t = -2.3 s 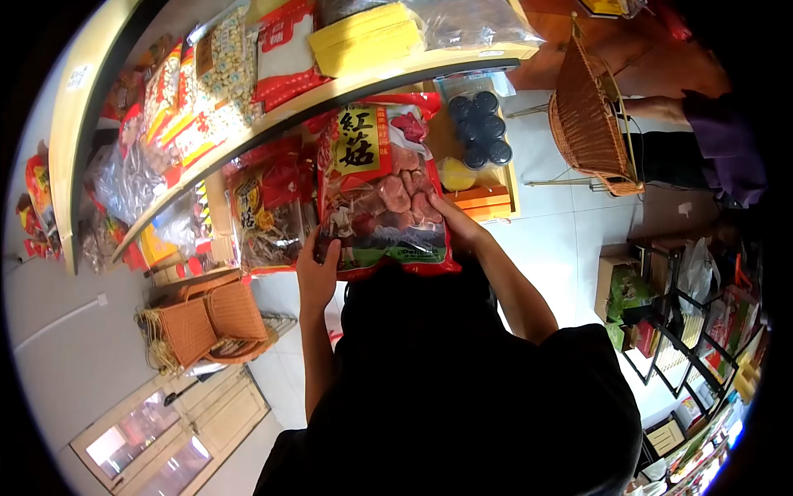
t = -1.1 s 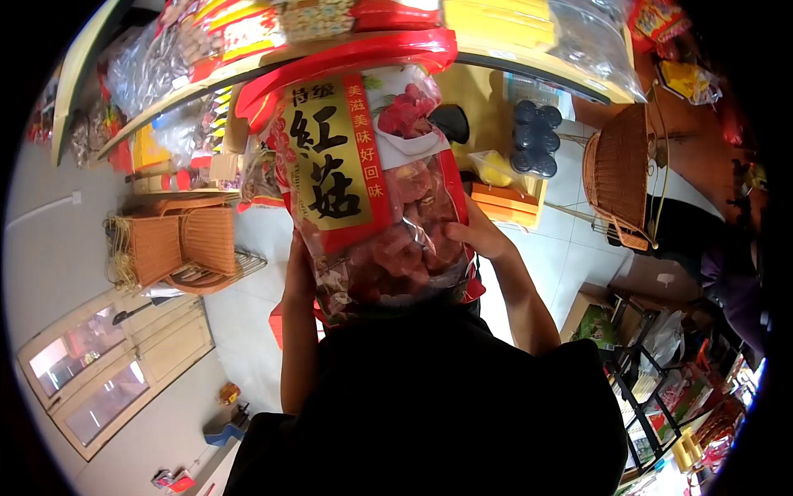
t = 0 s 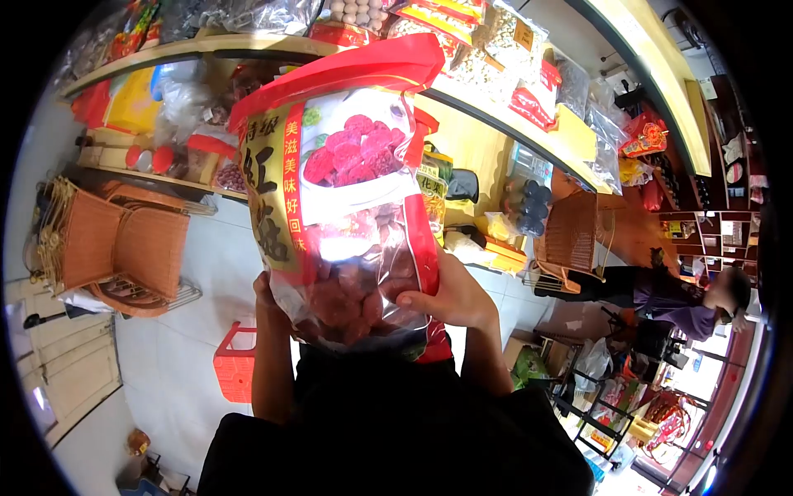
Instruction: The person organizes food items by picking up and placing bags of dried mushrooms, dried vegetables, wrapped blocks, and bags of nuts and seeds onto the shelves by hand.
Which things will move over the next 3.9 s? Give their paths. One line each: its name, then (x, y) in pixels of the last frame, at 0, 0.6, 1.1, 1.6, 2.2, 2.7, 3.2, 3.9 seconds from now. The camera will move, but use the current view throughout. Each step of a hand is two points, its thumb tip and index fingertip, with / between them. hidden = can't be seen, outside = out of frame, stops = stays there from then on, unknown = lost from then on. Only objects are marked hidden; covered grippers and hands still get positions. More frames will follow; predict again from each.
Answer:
red bag of red mushrooms: (344, 205) (362, 186) (398, 134) outside hidden hidden hidden hidden
left hand: (265, 254)/(294, 236) (289, 287)/(306, 244) (407, 248)/(373, 153) unknown
right hand: (400, 303)/(396, 243) (470, 365)/(518, 283) (434, 336)/(509, 256) (336, 114)/(486, 66) unknown

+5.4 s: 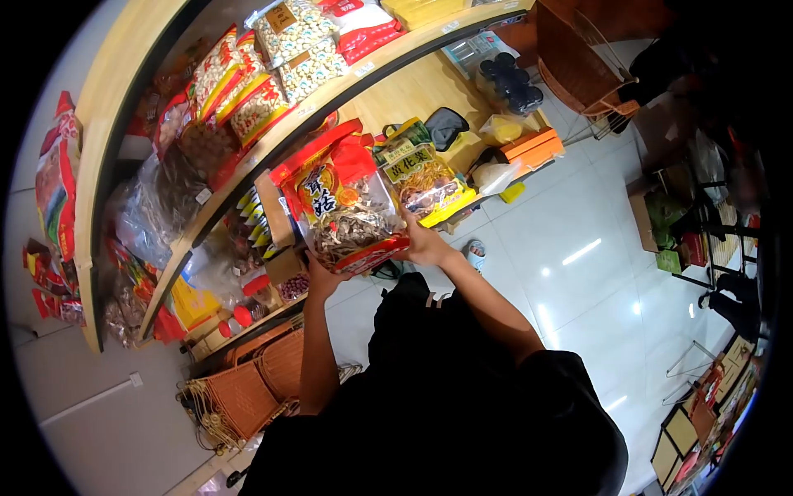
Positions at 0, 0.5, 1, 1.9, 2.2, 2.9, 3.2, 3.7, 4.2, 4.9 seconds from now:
red and yellow bag of dried antler mushrooms: (341, 202) (339, 202) (326, 206) (278, 248) (228, 286) (132, 307) (79, 300) hidden (51, 123) (60, 128)
left hand: (355, 271)/(316, 237) (348, 271)/(315, 240) (344, 265)/(318, 235) (314, 297)/(295, 267) (279, 333)/(273, 310) (235, 363)/(204, 353) (178, 351)/(127, 348) (35, 241)/(23, 243) (58, 168)/(54, 170) (59, 191)/(49, 192)
right hand: (393, 257)/(403, 205) (388, 254)/(402, 201) (379, 257)/(380, 210) (345, 284)/(344, 244) (294, 325)/(292, 289) (207, 338)/(166, 321) (141, 329)/(98, 304) unknown

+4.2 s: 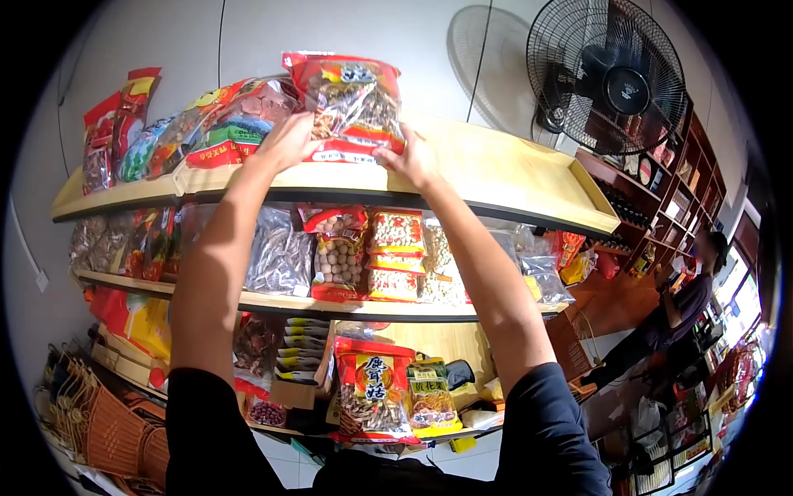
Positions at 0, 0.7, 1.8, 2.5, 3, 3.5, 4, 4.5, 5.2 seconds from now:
left hand: (323, 136)/(314, 129) (295, 141)/(288, 124) (347, 452)/(332, 428) (348, 443)/(332, 411) (356, 438)/(342, 411) (354, 442)/(341, 416) (348, 443)/(341, 423) (347, 422)/(339, 407) (354, 399)/(350, 385)
right hand: (373, 151)/(398, 127) (368, 159)/(389, 138) (403, 204)/(418, 190) (399, 438)/(419, 415) (387, 440)/(410, 414) (387, 446)/(404, 419) (393, 444)/(407, 420) (388, 429)/(408, 406) (384, 406)/(391, 399)

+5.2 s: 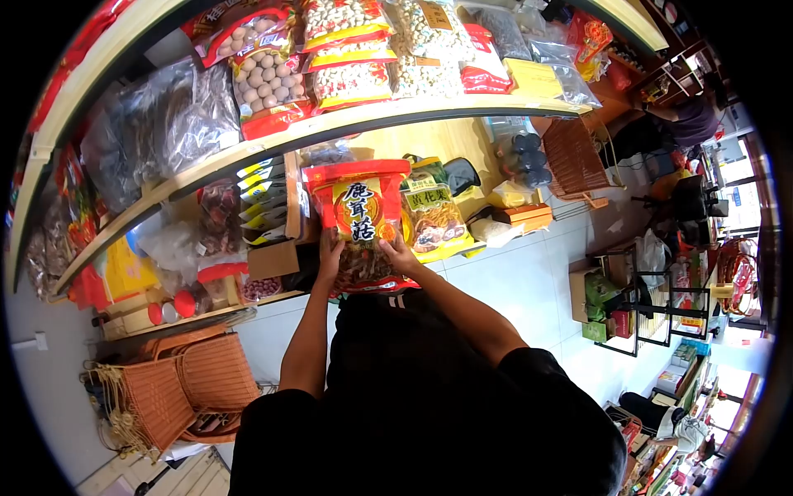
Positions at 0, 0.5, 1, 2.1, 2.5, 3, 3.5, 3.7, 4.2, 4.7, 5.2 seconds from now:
red and yellow bag of dried antler mushrooms: (361, 226) (369, 217) (388, 223) outside hidden hidden outside outside hidden hidden hidden
left hand: (343, 238)/(334, 222) (352, 244)/(345, 228) (371, 281)/(360, 255) (369, 153)/outside unknown
right hand: (380, 239)/(387, 224) (393, 243)/(401, 222) (428, 272)/(437, 243) (623, 123)/(646, 63) unknown

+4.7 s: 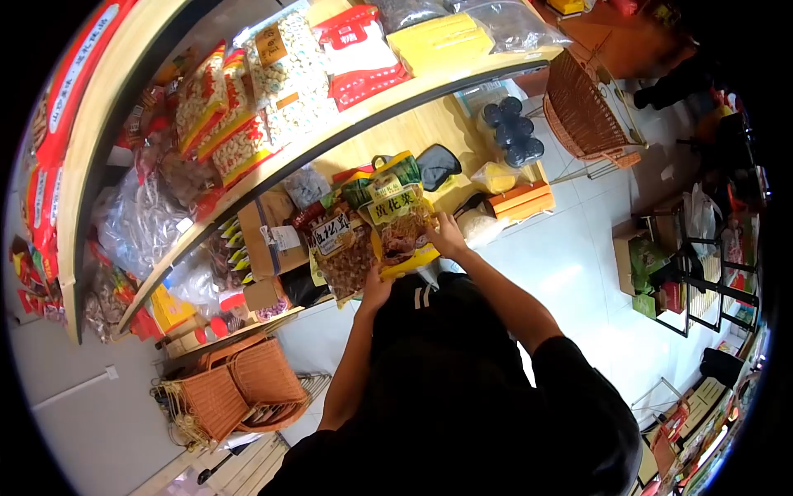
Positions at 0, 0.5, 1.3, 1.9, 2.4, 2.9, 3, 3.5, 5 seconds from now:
yellow and green bag of dried daylily: (395, 215) (396, 216) (392, 229) (404, 238) (392, 233) (354, 261) (334, 272) (227, 357) (243, 333)
left hand: (390, 273)/(382, 260) (389, 259)/(381, 251) (377, 241)/(380, 246) (387, 257)/(395, 254) (379, 267)/(378, 252) (355, 334)/(329, 292) (342, 338)/(313, 298) (289, 407)/(252, 368) (297, 408)/(262, 370)
right hand: (427, 228)/(436, 213) (420, 209)/(436, 202) (410, 231)/(415, 223) (435, 254)/(438, 225) (435, 255)/(433, 230) (430, 303)/(428, 240) (422, 314)/(420, 243) (343, 384)/(309, 307) (364, 407)/(340, 323)

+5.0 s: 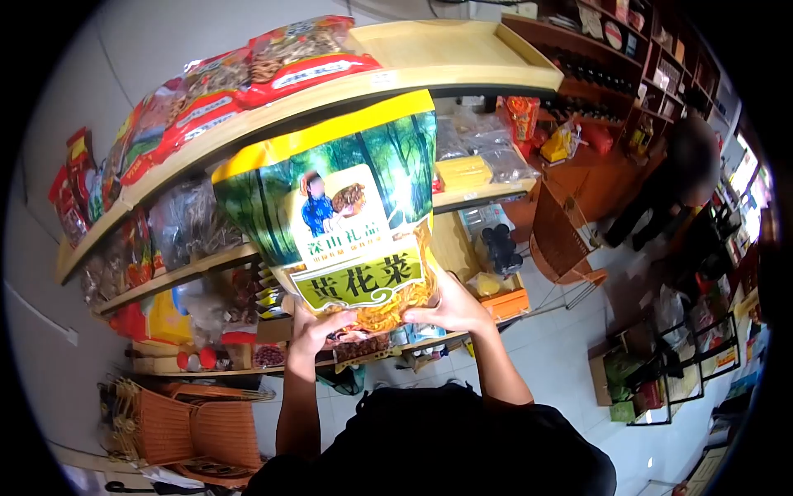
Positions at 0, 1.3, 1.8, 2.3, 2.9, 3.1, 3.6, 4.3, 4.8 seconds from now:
yellow and green bag of dried daylily: (349, 242) (455, 92) (417, 37) (395, 35) (390, 41) (388, 43) (381, 47) (424, 45) (389, 54)
left hand: (351, 313)/(343, 274) (414, 109)/(377, 81) (387, 62)/(373, 30) (374, 54)/(358, 36) (366, 61)/(350, 54) (356, 65)/(346, 58) (274, 183)/(271, 179) (364, 386)/(366, 383) (347, 376)/(340, 371)
right hand: (403, 315)/(408, 250) (512, 98)/(497, 88) (449, 22)/(442, 37) (418, 22)/(421, 31) (412, 33)/(423, 22) (409, 35)/(420, 23) (411, 30)/(415, 23) (422, 21)/(428, 19) (408, 230)/(404, 229)

